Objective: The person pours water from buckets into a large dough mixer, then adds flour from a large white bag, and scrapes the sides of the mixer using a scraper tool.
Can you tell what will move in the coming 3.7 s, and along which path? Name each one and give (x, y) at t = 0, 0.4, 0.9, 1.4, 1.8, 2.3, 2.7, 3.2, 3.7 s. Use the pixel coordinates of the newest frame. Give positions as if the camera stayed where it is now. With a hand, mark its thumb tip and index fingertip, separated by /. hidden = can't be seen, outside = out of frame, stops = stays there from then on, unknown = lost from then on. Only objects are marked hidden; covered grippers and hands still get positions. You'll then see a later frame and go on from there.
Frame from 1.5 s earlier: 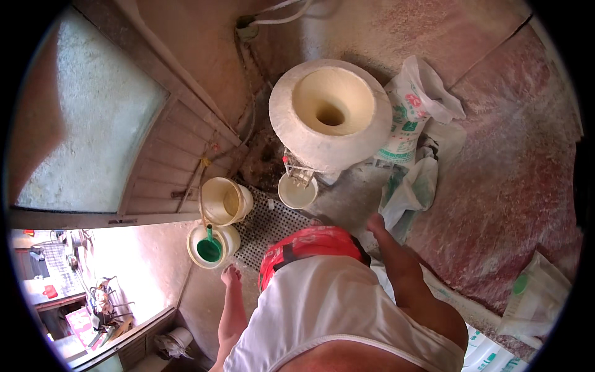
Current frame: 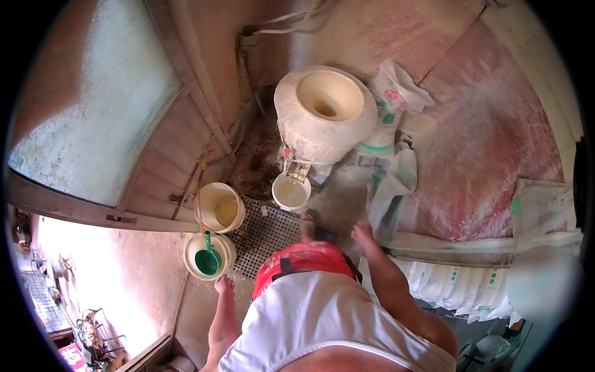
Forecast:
empty white flour sack with green print: (367, 277) (355, 288) (339, 301) (326, 297) (315, 303) (329, 293) (345, 220) (355, 193) (338, 203)
left hand: (226, 275)/(227, 274) (222, 278)/(223, 275) (216, 264)/(216, 266) (247, 229)/(246, 228) (273, 217)/(274, 216) (321, 234)/(320, 234) (376, 218)/(369, 225) (379, 192)/(375, 191) (363, 184)/(356, 182)
right hand: (355, 227)/(356, 222) (354, 229)/(355, 223) (358, 273)/(358, 271) (350, 307)/(353, 306) (325, 308)/(334, 319) (353, 291)/(358, 291) (385, 237)/(389, 231) (379, 198)/(379, 197) (407, 191)/(411, 196)

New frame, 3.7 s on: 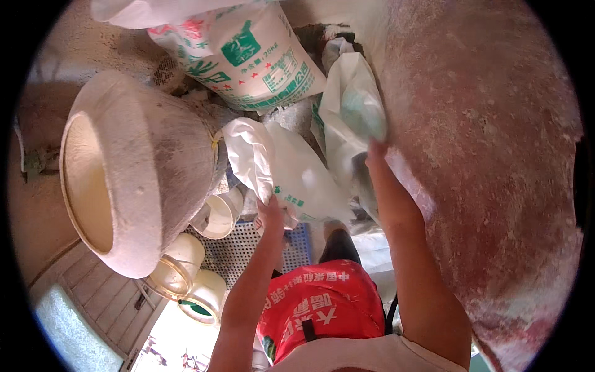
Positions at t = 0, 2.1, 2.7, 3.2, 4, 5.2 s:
empty white flour sack with green print: (284, 174) (270, 258) outside outside (443, 363) (512, 304)
crumpled empty white flour sack: (351, 116) (326, 172) (373, 282) (412, 353) (430, 355) (509, 302)
left hand: (274, 194)/(264, 189) (276, 252)/(278, 241) (362, 344)/(356, 337) outside (427, 370)/(425, 367) (509, 311)/(506, 310)
right hand: (369, 136)/(380, 137) (303, 263)/(307, 245) (351, 355)/(352, 347) outside (421, 371)/(421, 369) (506, 316)/(507, 313)

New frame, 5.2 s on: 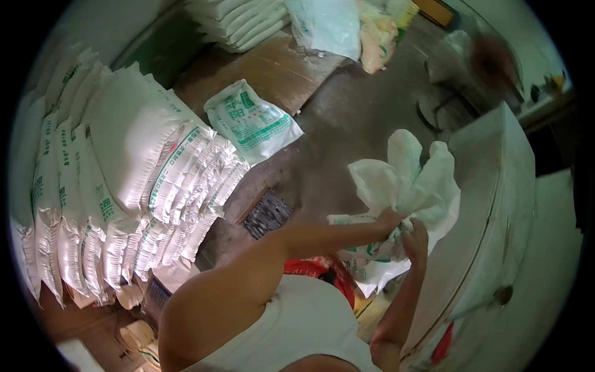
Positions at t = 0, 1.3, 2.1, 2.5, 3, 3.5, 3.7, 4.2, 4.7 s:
empty white flour sack with green print: (377, 200) (224, 42) hidden hidden hidden hidden hidden hidden hidden
crumpled empty white flour sack: (426, 188) (181, 44) (215, 80) (215, 80) (215, 80) hidden hidden hidden hidden
left hand: (406, 214)/(405, 217) (230, 59)/(234, 62) (354, 189)/(351, 195) (363, 239)/(361, 241) (370, 278)/(368, 279) (326, 323)/(326, 323) (306, 334)/(306, 334) outside (228, 371)/outside
right hand: (406, 232)/(407, 223) (389, 68)/(388, 67) (322, 71)/(315, 68) (326, 99)/(325, 98) (281, 162)/(275, 162) (206, 259)/(201, 260) (198, 267)/(195, 267) (203, 265)/(203, 264) (159, 293)/(159, 290)

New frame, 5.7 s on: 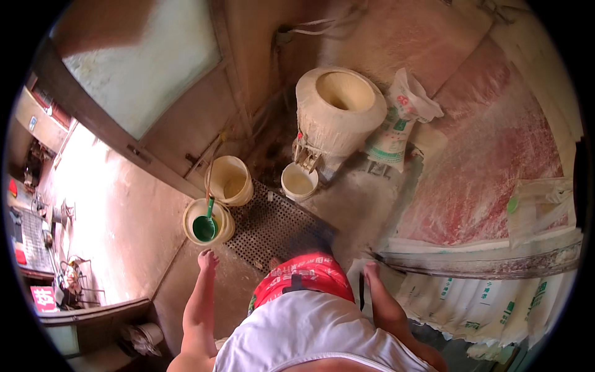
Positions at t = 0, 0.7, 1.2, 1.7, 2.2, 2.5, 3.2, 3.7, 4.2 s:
left hand: (210, 254)/(210, 251) (237, 283)/(235, 285) (246, 268)/(243, 267) (244, 271)/(241, 269) stops
right hand: (363, 266)/(362, 267) (351, 193)/(348, 188) (351, 192)/(349, 188) (348, 189)/(346, 186) (352, 193)/(350, 190) stops

